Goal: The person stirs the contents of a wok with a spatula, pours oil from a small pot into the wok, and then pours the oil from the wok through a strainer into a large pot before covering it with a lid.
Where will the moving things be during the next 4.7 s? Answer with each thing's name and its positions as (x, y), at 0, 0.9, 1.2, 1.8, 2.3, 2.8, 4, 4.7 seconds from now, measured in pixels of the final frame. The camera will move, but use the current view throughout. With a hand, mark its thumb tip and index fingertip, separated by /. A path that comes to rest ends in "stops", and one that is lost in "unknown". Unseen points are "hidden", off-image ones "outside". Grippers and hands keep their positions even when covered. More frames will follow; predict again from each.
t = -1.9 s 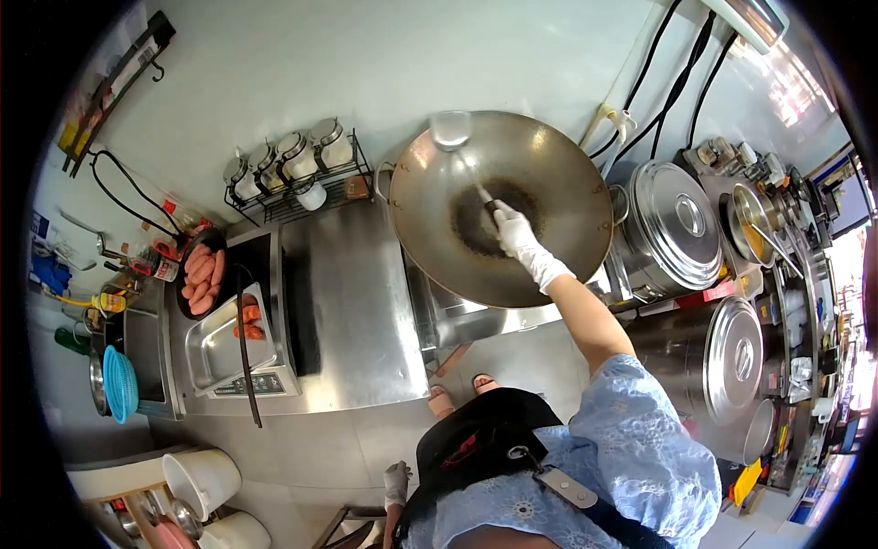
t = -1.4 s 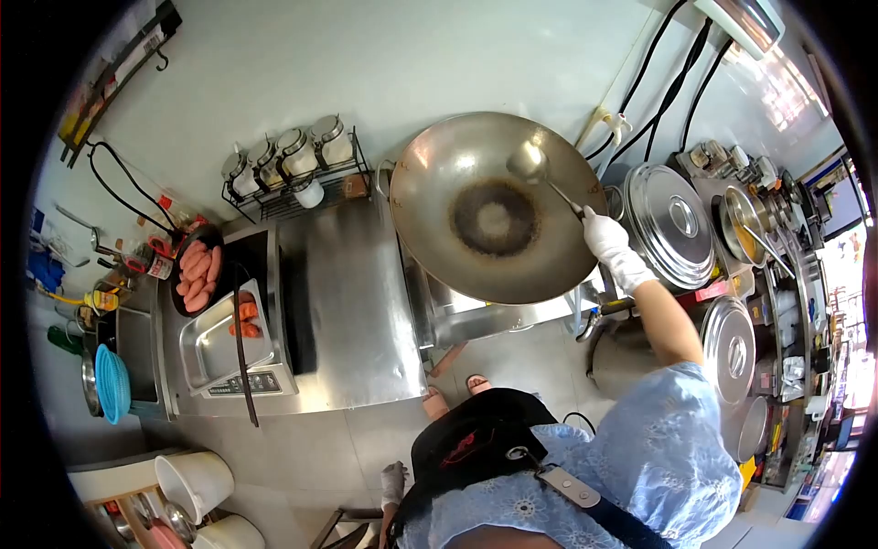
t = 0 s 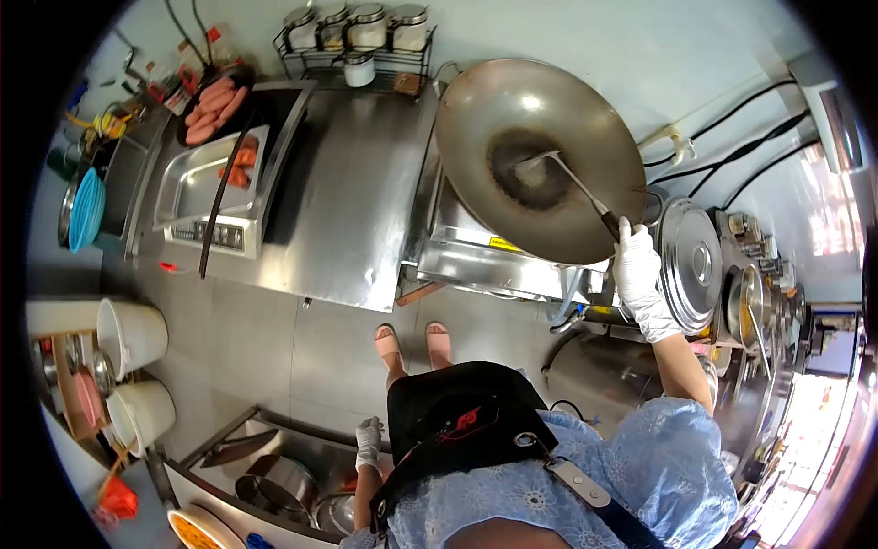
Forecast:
metal spatula with wooden handle: (582, 188) (601, 213) stops
small steel saucepan with black handle: hidden (310, 269) (310, 269) (314, 271) (298, 326) (255, 397) (588, 166) (565, 155)
glass lid with black handle: hidden (310, 266) (310, 266) (319, 263) (293, 329) (304, 420) (608, 405) (601, 420)
left hand: (375, 415)/(379, 418) (357, 434)/(360, 437) (326, 364)/(326, 365) (335, 296)/(334, 298) (336, 358)/(335, 359) (318, 434)/(316, 440) (468, 244)/(449, 248) (470, 205)/(451, 193)
right hand: (627, 245)/(626, 221) (412, 409)/(417, 402) (348, 327)/(351, 329) (328, 250)/(333, 244) (329, 315)/(325, 310) (365, 400)/(360, 391) (583, 399)/(585, 389) (578, 418)/(579, 409)

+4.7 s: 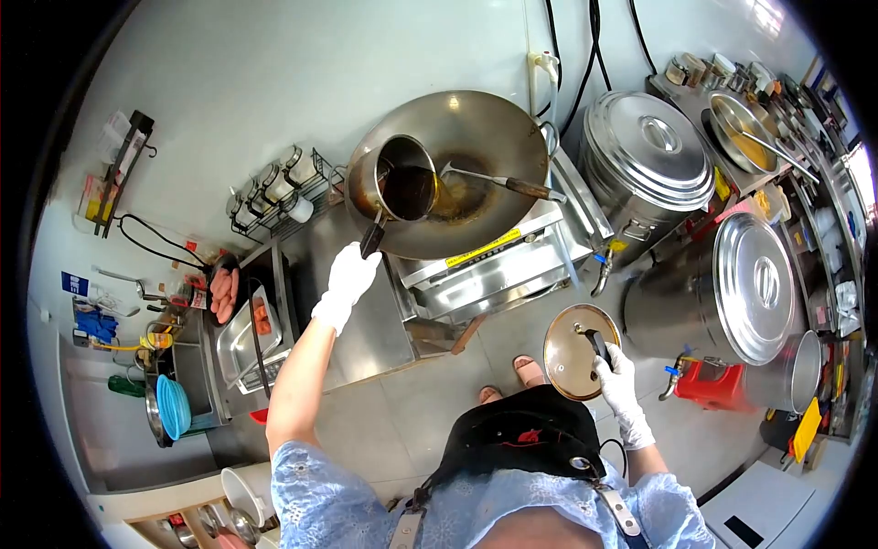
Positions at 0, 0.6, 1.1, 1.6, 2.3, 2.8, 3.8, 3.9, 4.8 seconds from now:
small steel saucepan with black handle: (395, 180) (391, 179) (404, 164) (394, 137) (387, 107) (391, 109) (416, 183) (422, 193) (327, 475)
glass lid with black handle: (582, 351) (586, 350) (588, 340) (589, 335) (596, 336) (601, 337) (616, 330) (613, 329) (299, 508)
left hand: (378, 256)/(365, 257) (370, 254)/(356, 250) (363, 246)/(355, 247) (351, 234)/(340, 236) (338, 217)/(325, 222) (341, 219)/(329, 223) (376, 213)/(376, 231) (369, 232)/(381, 248) (392, 514)/(389, 513)
right hand: (598, 361)/(597, 352) (600, 358)/(599, 349) (598, 348)/(598, 339) (600, 341)/(598, 329) unknown

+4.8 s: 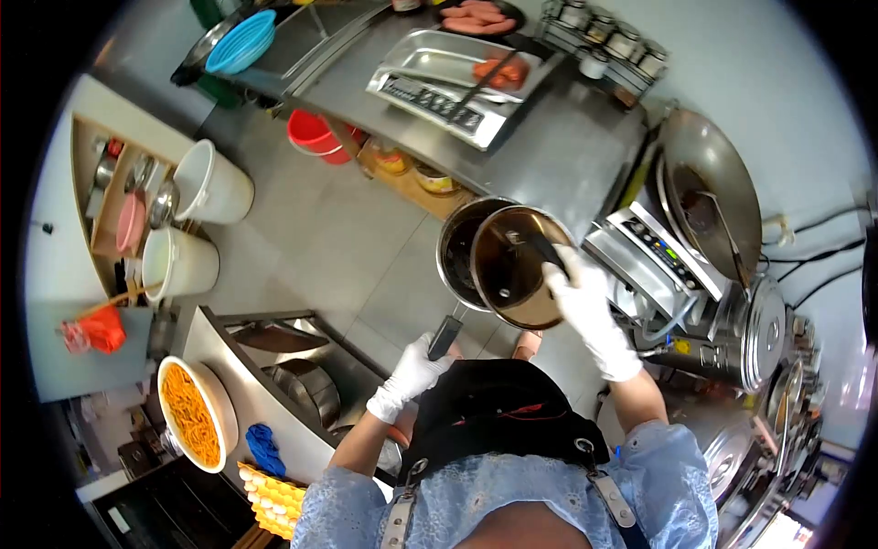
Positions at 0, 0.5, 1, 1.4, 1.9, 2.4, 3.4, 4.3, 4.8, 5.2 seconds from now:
small steel saucepan with black handle: (477, 254) (426, 254) (475, 216) (491, 207) (486, 217) (486, 217) (486, 217) (486, 217) (486, 217) hidden
glass lid with black handle: (523, 268) (428, 252) (475, 213) (487, 203) hidden hidden hidden hidden hidden hidden
large steel oil basin: hidden hidden hidden (604, 305) (603, 308) (584, 309) (547, 313) (534, 330) (538, 374) (578, 397)
wire strainer with wooden handle: hidden hidden hidden (600, 300) (603, 302) (589, 303) (554, 308) (540, 324) (547, 367) (589, 383)
left hand: (455, 356)/(445, 350) (428, 329)/(425, 320) (472, 258)/(467, 260) (477, 238)/(467, 236) (550, 302)/(548, 297) (562, 303)/(561, 296) (515, 308)/(517, 301) (483, 335)/(483, 320) (461, 384)/(459, 361) (469, 394)/(477, 393)
right hand: (552, 267)/(557, 251) (436, 256)/(439, 241) (555, 310)/(553, 309) (603, 308)/(599, 304) (598, 311)/(600, 307) (572, 325)/(573, 323) (586, 312)/(585, 309) (584, 325)/(583, 324) (608, 361)/(606, 360) (661, 372)/(655, 361)

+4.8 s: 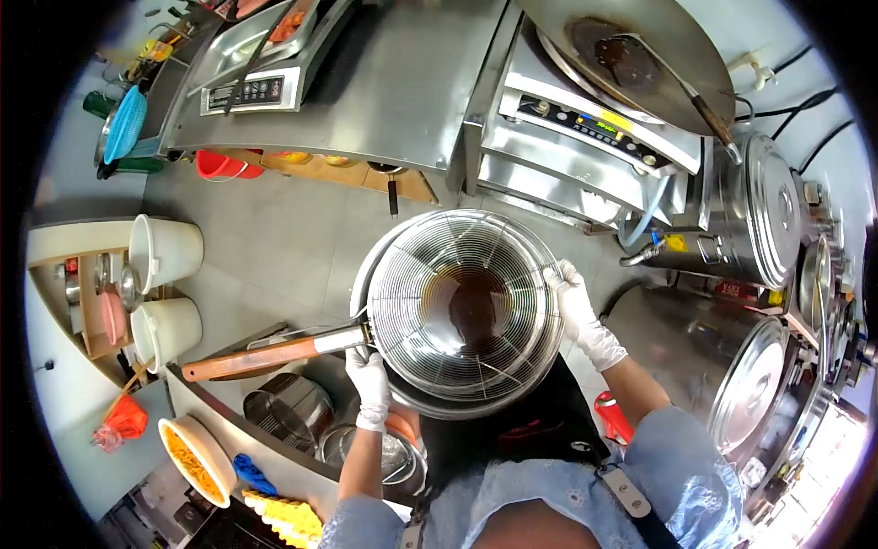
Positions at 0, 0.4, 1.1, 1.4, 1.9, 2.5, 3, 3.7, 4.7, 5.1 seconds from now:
large steel oil basin: (457, 317) (472, 338) (550, 83) (579, 11) outside outside outside outside outside outside
wire strainer with wooden handle: (465, 305) (482, 313) (576, 64) (596, 2) outside outside outside outside outside outside
left hand: (376, 356)/(365, 331) (329, 371)/(326, 367) (323, 36)/(346, 6) outside outside outside outside outside outside outside
right hand: (546, 271)/(543, 271) (607, 262)/(597, 249) (722, 117)/(706, 111) (718, 64)/(713, 66) (695, 44)/(691, 48) (691, 44)/(685, 50) (687, 48)/(681, 54) (683, 47)/(676, 55) (672, 47)/(664, 58) (668, 47)/(663, 54)

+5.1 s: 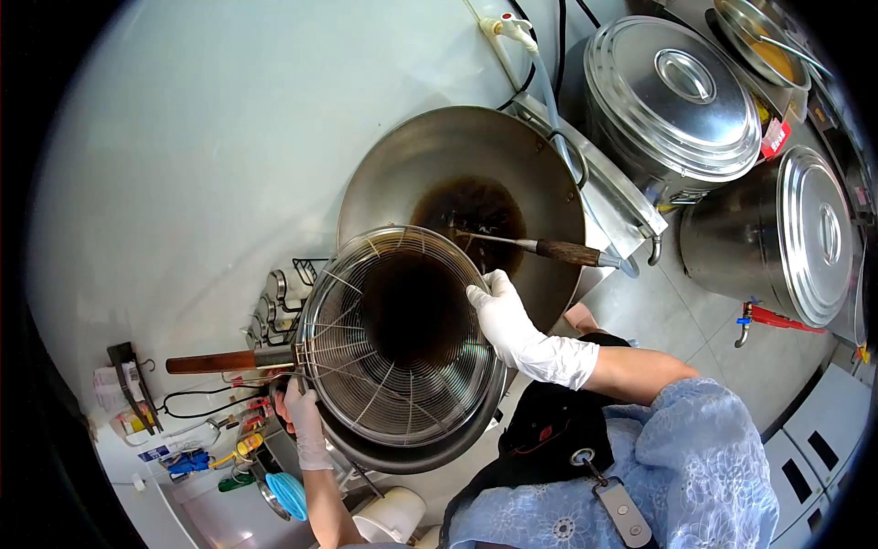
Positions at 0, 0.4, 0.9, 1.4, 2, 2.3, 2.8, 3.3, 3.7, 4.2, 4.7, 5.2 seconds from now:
large steel oil basin: (402, 351) (402, 354) (402, 354) (401, 354) (401, 355) (406, 356) (405, 364) (408, 376) (412, 383) (429, 389) (420, 379) (418, 418)
wire strainer with wooden handle: (402, 334) (402, 336) (400, 336) (400, 336) (399, 337) (402, 337) (399, 345) (402, 359) (405, 366) (416, 371) (401, 365) (403, 410)
left hand: (311, 394)/(309, 377) (309, 398)/(308, 383) (310, 399)/(308, 390) (311, 399)/(309, 393) (309, 398)/(306, 392) (324, 401)/(321, 392) (328, 412)/(326, 405) (335, 427)/(334, 423) (339, 433)/(338, 424) (366, 449)/(359, 431) (391, 448)/(382, 441) (410, 480)/(401, 477)
right hand: (470, 287)/(476, 287) (467, 290)/(476, 285) (468, 290)/(474, 289) (467, 288)/(476, 286) (468, 290)/(474, 288) (465, 290)/(476, 284) (459, 300)/(471, 292) (457, 312)/(470, 305) (458, 320)/(473, 309) (444, 320)/(464, 307) (395, 310)/(398, 304) (396, 359)/(397, 355)

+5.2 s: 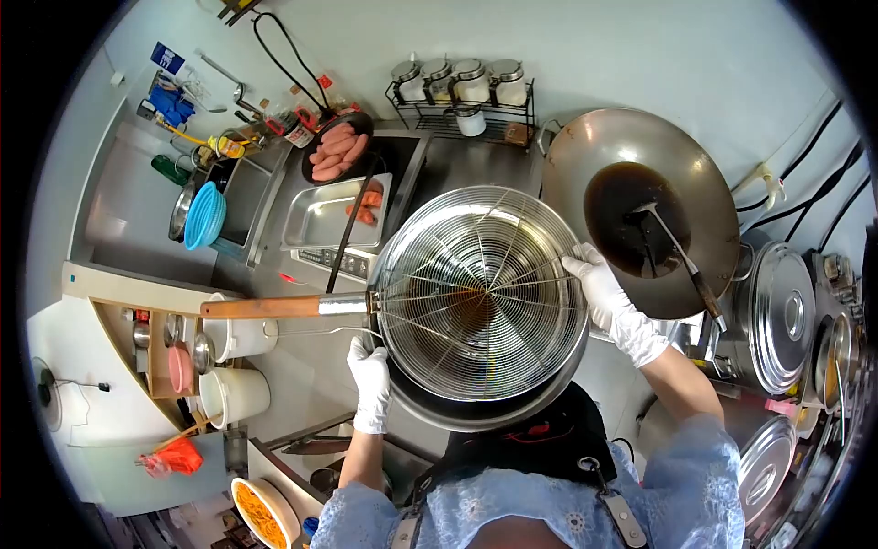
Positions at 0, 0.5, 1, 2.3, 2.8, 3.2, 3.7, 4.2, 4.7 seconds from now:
large steel oil basin: (479, 313) (461, 308) (470, 278) (483, 225) stops
wire strainer with wooden handle: (481, 292) (461, 294) (470, 264) (484, 211) stops
left hand: (382, 351)/(379, 340) (398, 358)/(393, 353) (423, 339)/(415, 330) (416, 290)/(414, 287) (372, 287)/(383, 278) (373, 284)/(381, 280) (359, 285)/(372, 278) (444, 305)/(449, 303) (442, 297)/(437, 301)
right hand: (567, 257)/(562, 253) (505, 240)/(509, 235) (497, 201)/(511, 189) (410, 148)/(408, 137) (414, 129)/(423, 132) (405, 128)/(407, 135) (397, 141)/(404, 145) (522, 305)/(521, 301) (521, 293)/(518, 292)

